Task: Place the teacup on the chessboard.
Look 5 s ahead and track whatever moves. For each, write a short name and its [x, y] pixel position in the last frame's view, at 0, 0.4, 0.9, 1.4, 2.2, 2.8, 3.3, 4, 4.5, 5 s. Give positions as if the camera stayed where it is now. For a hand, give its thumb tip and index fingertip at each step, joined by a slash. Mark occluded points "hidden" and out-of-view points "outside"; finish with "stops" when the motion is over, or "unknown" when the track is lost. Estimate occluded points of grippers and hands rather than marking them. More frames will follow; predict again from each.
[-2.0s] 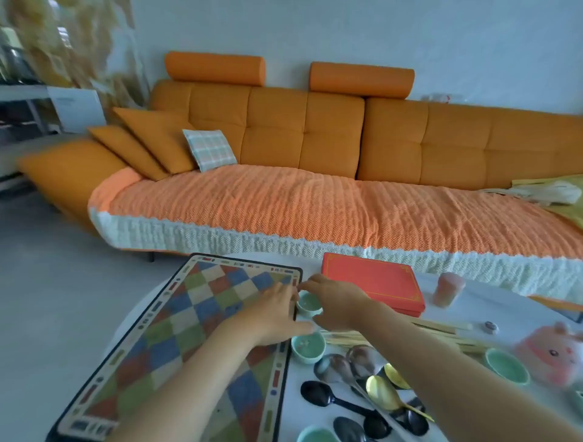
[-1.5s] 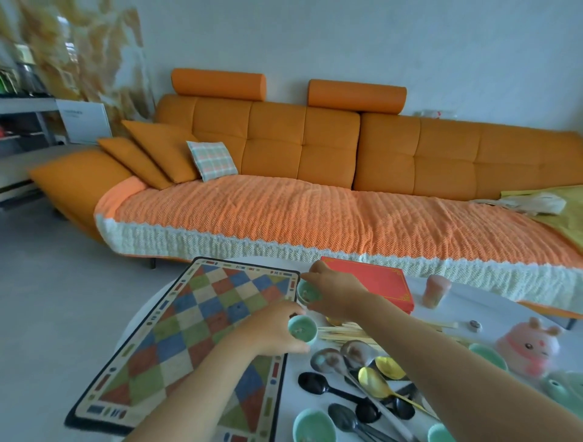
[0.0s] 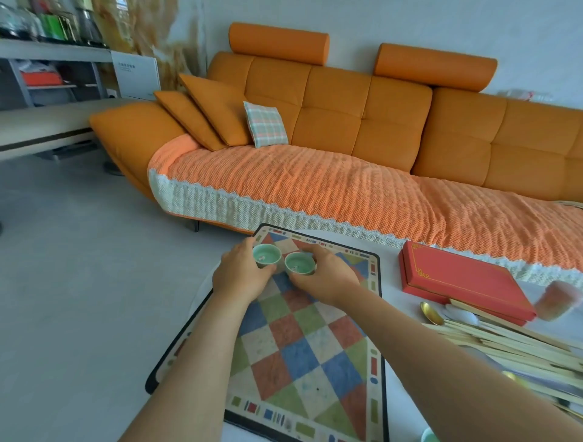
green teacup: [266, 255] [268, 257] [270, 258] [270, 258] [270, 258] [270, 258] [272, 249] [278, 240] stops
green teacup: [300, 263] [300, 267] [300, 267] [300, 267] [300, 267] [300, 267] [299, 260] [312, 245] stops
green teacup: [429, 437] [429, 437] [429, 437] [511, 413] [332, 322] [266, 306] [266, 306] [266, 306] [270, 303] [272, 259]
green teacup: outside outside outside outside [380, 335] [319, 314] [319, 314] [319, 314] [318, 310] [310, 269]
left hand: [275, 261]/[259, 243] [309, 266]/[301, 249] outside/[483, 422] outside/[565, 422] [355, 359]/[351, 317] [284, 268]/[269, 259] [284, 264]/[276, 241] [284, 258]/[263, 229] [277, 334]/[283, 293] [283, 272]/[271, 265]
right hand: [288, 268]/[302, 246] [330, 288]/[332, 256] [547, 427]/[503, 395] outside [389, 370]/[373, 315] [310, 268]/[316, 254] [294, 274]/[305, 249] [316, 256]/[331, 235] [310, 327]/[315, 291] [303, 278]/[315, 263]

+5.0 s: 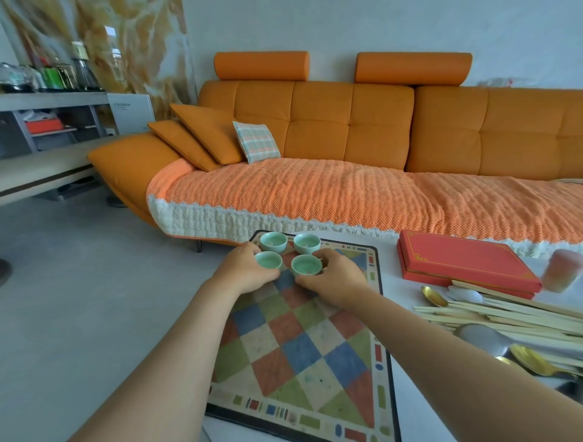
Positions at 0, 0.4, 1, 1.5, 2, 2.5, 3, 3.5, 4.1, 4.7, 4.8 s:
green teacup: hidden hidden hidden outside outside [445, 299] [350, 272] [337, 250] stops
left hand: [279, 270]/[266, 265] [287, 258]/[253, 239] outside outside outside [462, 328]/[438, 264] [325, 270]/[309, 243] [320, 262]/[305, 246] [409, 264]/[397, 247] outside outside
right hand: [298, 274]/[310, 259] [304, 275]/[320, 248] outside outside outside [455, 322]/[444, 287] [343, 279]/[351, 263] [329, 255]/[345, 235] [423, 278]/[410, 262] outside outside

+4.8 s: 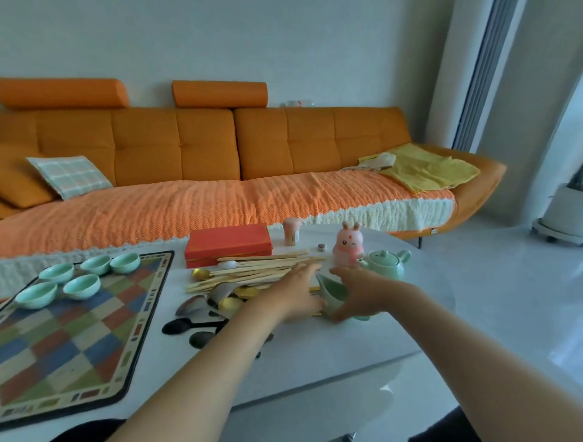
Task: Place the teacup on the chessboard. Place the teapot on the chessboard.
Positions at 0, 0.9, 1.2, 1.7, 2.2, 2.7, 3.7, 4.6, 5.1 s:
green ceramic pitcher: [335, 296] [214, 292] [116, 304] [0, 333] outside outside stops
green ceramic teapot: [384, 264] [384, 264] [384, 264] [384, 264] [384, 264] [384, 264] [384, 264] [345, 251] [196, 282]
left hand: [332, 301]/[322, 261] [226, 311]/[215, 272] [128, 323]/[115, 281] [10, 345]/outside outside [15, 307]/outside [371, 260]/[361, 250] [351, 251]/[336, 244] [202, 296]/[187, 272]
right hand: [330, 319]/[332, 268] [222, 317]/[217, 273] [115, 332]/[119, 288] [3, 352]/[10, 323] [5, 332]/[28, 300] [43, 315]/[50, 291] [384, 261]/[382, 240] [346, 271]/[345, 232] [186, 312]/[195, 268]

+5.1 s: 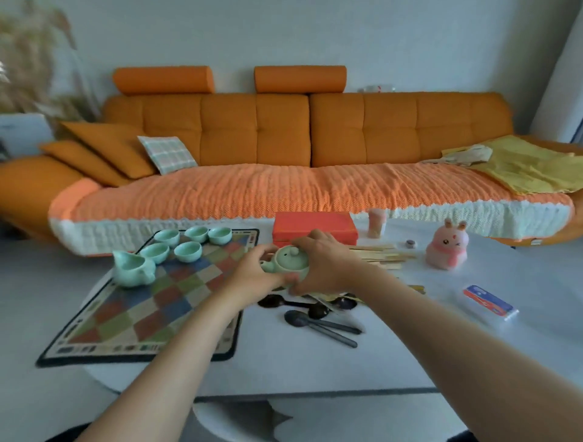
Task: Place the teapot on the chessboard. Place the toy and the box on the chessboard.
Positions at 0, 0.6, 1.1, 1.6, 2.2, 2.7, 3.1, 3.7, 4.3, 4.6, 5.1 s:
green ceramic pitcher: [133, 271] [133, 271] [128, 264] [117, 287] [120, 290] [113, 299] stops
green ceramic teapot: [291, 262] [191, 288] [197, 284] [179, 276] [164, 274] [171, 273] stops
pink bunny toy: [447, 246] [447, 246] [447, 246] [447, 246] [447, 246] [447, 246] [443, 245] [437, 242] [344, 227] [270, 239] [245, 233]
left hand: [302, 277]/[284, 250] [190, 293]/[185, 284] [158, 269]/[116, 257] [136, 301]/[117, 282] [140, 294]/[94, 282] [286, 248]/[275, 236] [412, 239]/[403, 221] [452, 253]/[445, 243] [359, 249]/[341, 214] [254, 238]/[262, 222] [203, 238]/[212, 224]
right hand: [286, 289]/[291, 248] [181, 319]/[190, 266] [180, 301]/[204, 265] [159, 290]/[195, 254] [165, 283]/[185, 249] [306, 247]/[298, 241] [421, 228]/[414, 214] [436, 236]/[452, 226] [337, 237]/[351, 210] [258, 245]/[277, 221] [235, 236]/[253, 215]

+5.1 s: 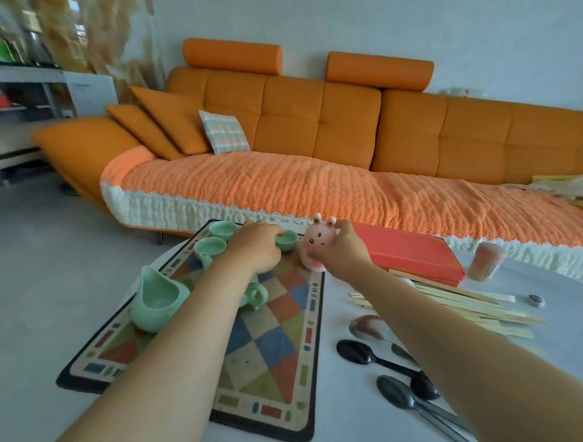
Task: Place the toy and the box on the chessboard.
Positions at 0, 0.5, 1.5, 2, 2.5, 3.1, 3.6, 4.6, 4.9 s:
pink bunny toy: [318, 243] [319, 233] stops
pink-lidded toothpick jar: [486, 261] [486, 261] [486, 261] [489, 258] [422, 239] [306, 254] [284, 248] stops
left hand: [272, 244]/[283, 227] [284, 244]/[292, 233] [464, 245]/[461, 222] [498, 265]/[504, 247] [438, 245]/[434, 211] [280, 251]/[294, 233] [269, 247]/[280, 224] [564, 333]/[557, 319] outside
right hand: [311, 248]/[333, 225] [314, 238]/[332, 213] [487, 254]/[490, 223] [495, 252]/[503, 247] [432, 237]/[435, 220] [303, 253]/[310, 231] [279, 255]/[286, 251] [576, 356]/[565, 330] outside

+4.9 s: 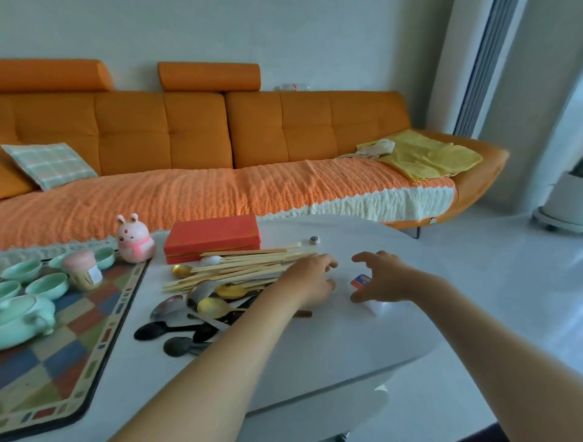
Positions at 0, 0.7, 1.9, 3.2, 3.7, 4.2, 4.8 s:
clear box with blue and red label: [365, 289] [308, 256] [236, 250] [90, 297] [89, 305] stops
small round white cap: [314, 240] hidden hidden hidden hidden [113, 273] [113, 274]
left hand: [334, 279]/[336, 261] [310, 266]/[303, 233] [238, 257]/[231, 235] [101, 315]/[84, 294] [98, 310]/[87, 300] [91, 308]/[98, 286] [105, 292]/[104, 279]
right hand: [349, 298]/[352, 258] [313, 275]/[307, 236] [250, 242]/[244, 237] [93, 308]/[102, 297] [118, 293]/[117, 287] [119, 273]/[107, 270] [150, 261]/[137, 256]

